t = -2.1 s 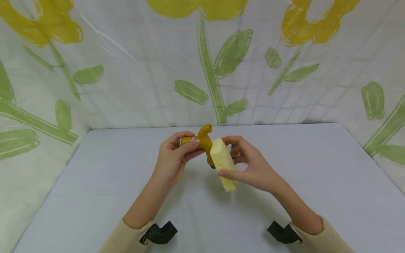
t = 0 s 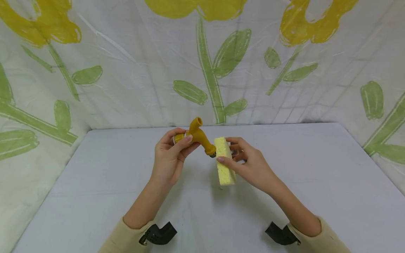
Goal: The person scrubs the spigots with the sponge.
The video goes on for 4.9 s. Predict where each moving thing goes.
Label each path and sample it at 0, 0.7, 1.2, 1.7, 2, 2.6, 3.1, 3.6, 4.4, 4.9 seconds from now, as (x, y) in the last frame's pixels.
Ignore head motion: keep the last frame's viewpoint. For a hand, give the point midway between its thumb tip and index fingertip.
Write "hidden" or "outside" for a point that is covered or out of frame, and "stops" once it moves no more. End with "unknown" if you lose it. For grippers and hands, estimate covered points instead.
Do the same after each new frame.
yellow spigot: (196, 135) (195, 135) (196, 141) (199, 145) (202, 147) (204, 147) (203, 146) (203, 144) (212, 155) (217, 159)
pale yellow sponge: (225, 161) (225, 160) (225, 162) (223, 164) (222, 163) (219, 161) (219, 157) (220, 155) (227, 148) (232, 145)
left hand: (185, 136) (184, 136) (187, 135) (191, 133) (194, 137) (197, 139) (196, 137) (197, 137) (207, 146) (214, 153)
right hand: (219, 150) (219, 148) (217, 149) (215, 152) (215, 152) (214, 151) (214, 150) (216, 149) (225, 142) (232, 137)

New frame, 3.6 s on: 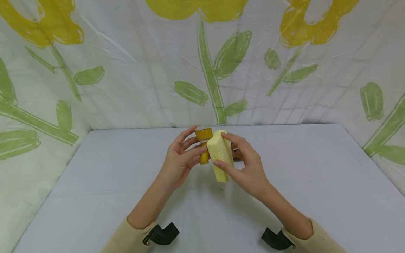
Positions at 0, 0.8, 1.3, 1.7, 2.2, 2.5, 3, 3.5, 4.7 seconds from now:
yellow spigot: (204, 144) (212, 155) (217, 159) (221, 161) (222, 163) (220, 161) (219, 160) (217, 159) (212, 155)
pale yellow sponge: (220, 155) (228, 148) (233, 145) (238, 141) (242, 139) (241, 141) (241, 141) (240, 141) (237, 147)
left hand: (198, 137) (207, 146) (215, 153) (214, 153) (215, 154) (213, 153) (213, 152) (211, 152) (203, 147)
right hand: (216, 149) (226, 142) (233, 137) (239, 132) (242, 130) (242, 131) (243, 129) (243, 129) (238, 129)

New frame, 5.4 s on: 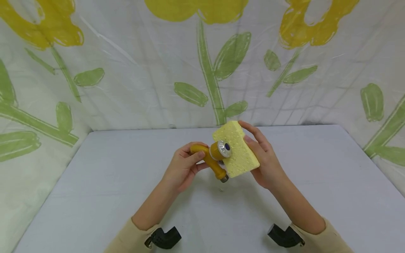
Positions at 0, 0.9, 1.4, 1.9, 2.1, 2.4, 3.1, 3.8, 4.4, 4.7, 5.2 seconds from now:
yellow spigot: (211, 157) (212, 161) (210, 165) (212, 172) (210, 170) (209, 169) (207, 168) (204, 165) (205, 162) (204, 160) (203, 158)
pale yellow sponge: (237, 149) (241, 156) (243, 164) (245, 172) (245, 173) (243, 172) (242, 166) (240, 164) (238, 162) stops
left hand: (204, 149) (206, 154) (206, 159) (210, 166) (210, 167) (210, 166) (208, 163) (207, 156) (205, 152) (202, 151) (201, 150)
right hand: (239, 129) (235, 136) (231, 150) (230, 164) (230, 165) (230, 166) (227, 163) (225, 162) (224, 161) (223, 163) (224, 165)

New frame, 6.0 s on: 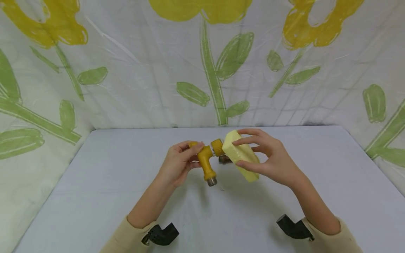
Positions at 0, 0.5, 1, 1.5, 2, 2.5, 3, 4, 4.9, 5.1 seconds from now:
yellow spigot: (205, 155) (209, 157) (203, 151) (209, 156) (204, 152) (210, 156) (209, 155) (204, 153) (195, 142) (195, 139)
pale yellow sponge: (240, 155) (242, 154) (234, 154) (239, 151) (236, 155) (239, 150) (240, 150) (240, 149) (255, 151) (260, 150)
left hand: (201, 146) (206, 149) (197, 142) (206, 149) (199, 142) (205, 147) (204, 147) (198, 140) (190, 133) (190, 134)
right hand: (234, 155) (233, 142) (232, 148) (232, 143) (234, 146) (232, 149) (234, 143) (233, 141) (249, 142) (255, 140)

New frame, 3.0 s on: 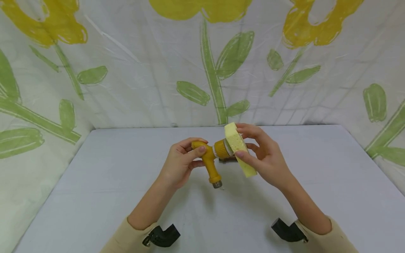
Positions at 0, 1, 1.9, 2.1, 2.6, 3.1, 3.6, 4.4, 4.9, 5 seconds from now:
yellow spigot: (209, 155) (204, 152) (195, 141) (195, 138) (191, 143) (192, 140) (195, 144) (194, 149) stops
pale yellow sponge: (240, 149) (240, 149) (256, 150) (261, 149) (268, 148) (272, 146) (276, 146) (281, 150) stops
left hand: (204, 146) (198, 140) (190, 133) (191, 134) (189, 135) (195, 141) (198, 146) (196, 153) (197, 156) (198, 156)
right hand: (234, 142) (234, 141) (249, 141) (255, 139) (263, 137) (267, 135) (272, 135) (274, 141) (278, 142) (278, 142)

